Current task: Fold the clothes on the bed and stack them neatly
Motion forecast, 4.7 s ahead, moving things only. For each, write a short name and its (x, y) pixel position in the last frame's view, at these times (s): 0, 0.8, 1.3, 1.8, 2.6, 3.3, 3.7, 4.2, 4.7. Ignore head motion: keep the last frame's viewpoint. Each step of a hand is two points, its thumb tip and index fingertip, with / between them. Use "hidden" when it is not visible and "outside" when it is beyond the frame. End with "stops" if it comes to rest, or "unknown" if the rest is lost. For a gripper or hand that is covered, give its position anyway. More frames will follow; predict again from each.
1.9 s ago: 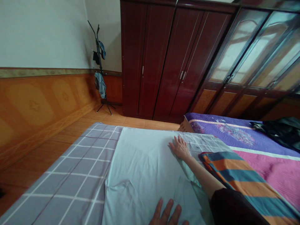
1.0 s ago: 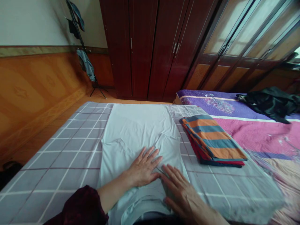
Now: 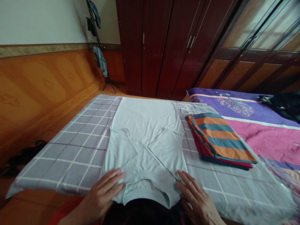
pale mint T-shirt: (145, 141) (145, 142) (146, 145) (148, 149) (146, 136) (147, 127) (148, 125) (147, 127) (147, 132)
left hand: (111, 192)/(125, 186) (108, 185)/(120, 174) unknown
right hand: (187, 196)/(177, 186) (191, 186)/(186, 186) unknown

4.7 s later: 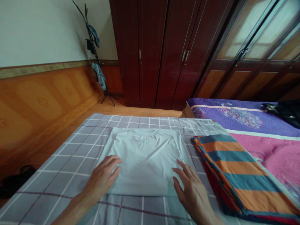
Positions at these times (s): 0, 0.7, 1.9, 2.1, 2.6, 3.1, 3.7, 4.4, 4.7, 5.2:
left hand: (120, 167)/(123, 163) (144, 155)/(144, 143) (140, 140)/(138, 131) (137, 139)/(134, 130) (127, 134)/(129, 134) (132, 135)/(133, 131) (136, 138)/(134, 130) (137, 139)/(133, 130) (133, 135)/(128, 127) (168, 141)/(170, 138)
right hand: (177, 177)/(173, 170) (164, 165)/(165, 155) (156, 152)/(158, 142) (156, 152)/(158, 142) unknown

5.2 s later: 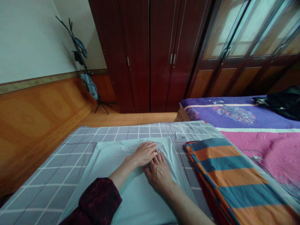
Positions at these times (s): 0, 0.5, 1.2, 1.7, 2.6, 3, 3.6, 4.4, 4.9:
left hand: (156, 153)/(159, 148) (156, 148)/(159, 147) (156, 150)/(157, 145) (135, 161)/(132, 148) (135, 161)/(134, 148) unknown
right hand: (145, 168)/(147, 155) (150, 164)/(149, 153) (150, 163)/(151, 153) (149, 163)/(152, 153) (140, 156)/(144, 144) (149, 149)/(154, 138) (155, 171)/(160, 157) (148, 200)/(144, 180) (150, 207)/(146, 184)

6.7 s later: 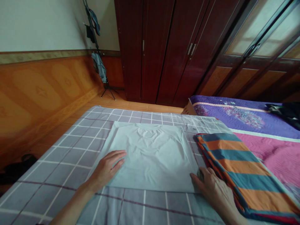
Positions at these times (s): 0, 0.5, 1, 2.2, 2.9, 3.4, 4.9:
pale mint T-shirt: (148, 155) (147, 156) (142, 155) (125, 152) (125, 154) (125, 154) (127, 150)
left hand: (123, 160)/(127, 155) (118, 158)/(123, 154) (106, 146)/(109, 145) (97, 142)/(103, 143) (108, 140)/(109, 137) (114, 128)/(116, 126) (94, 172)/(92, 174)
right hand: (194, 174)/(199, 172) (190, 165)/(192, 165) (171, 149)/(171, 143) (93, 172)/(88, 167) (98, 210)/(98, 184) (100, 209)/(99, 184) (143, 181)/(135, 178)

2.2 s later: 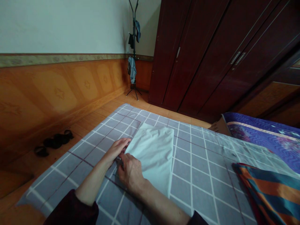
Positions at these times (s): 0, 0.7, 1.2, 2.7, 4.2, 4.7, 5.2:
pale mint T-shirt: (149, 156) (149, 158) (149, 158) (150, 155) (170, 176) stops
left hand: (130, 140)/(132, 142) (138, 141)/(137, 137) (145, 131)/(145, 128) (122, 167)/(119, 168) (169, 172)/(171, 155) (198, 173)/(197, 158) (188, 157)/(185, 144)
right hand: (122, 167)/(119, 160) (125, 208)/(125, 180) (122, 206)/(124, 181) (167, 196)/(159, 190) (180, 213)/(192, 191) (191, 204)/(207, 185) (187, 199)/(205, 180)

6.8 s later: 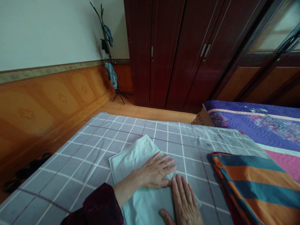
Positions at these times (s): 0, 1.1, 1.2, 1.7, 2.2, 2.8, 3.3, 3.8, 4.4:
left hand: (173, 185)/(178, 168) (162, 166)/(163, 150) (165, 171)/(167, 155) (160, 162)/(160, 146) (160, 162)/(158, 145) (168, 181)/(166, 157) (153, 168)/(149, 147) (146, 158)/(144, 142) (143, 154)/(140, 141)
right hand: (162, 205)/(173, 182) (165, 208)/(169, 185) stops

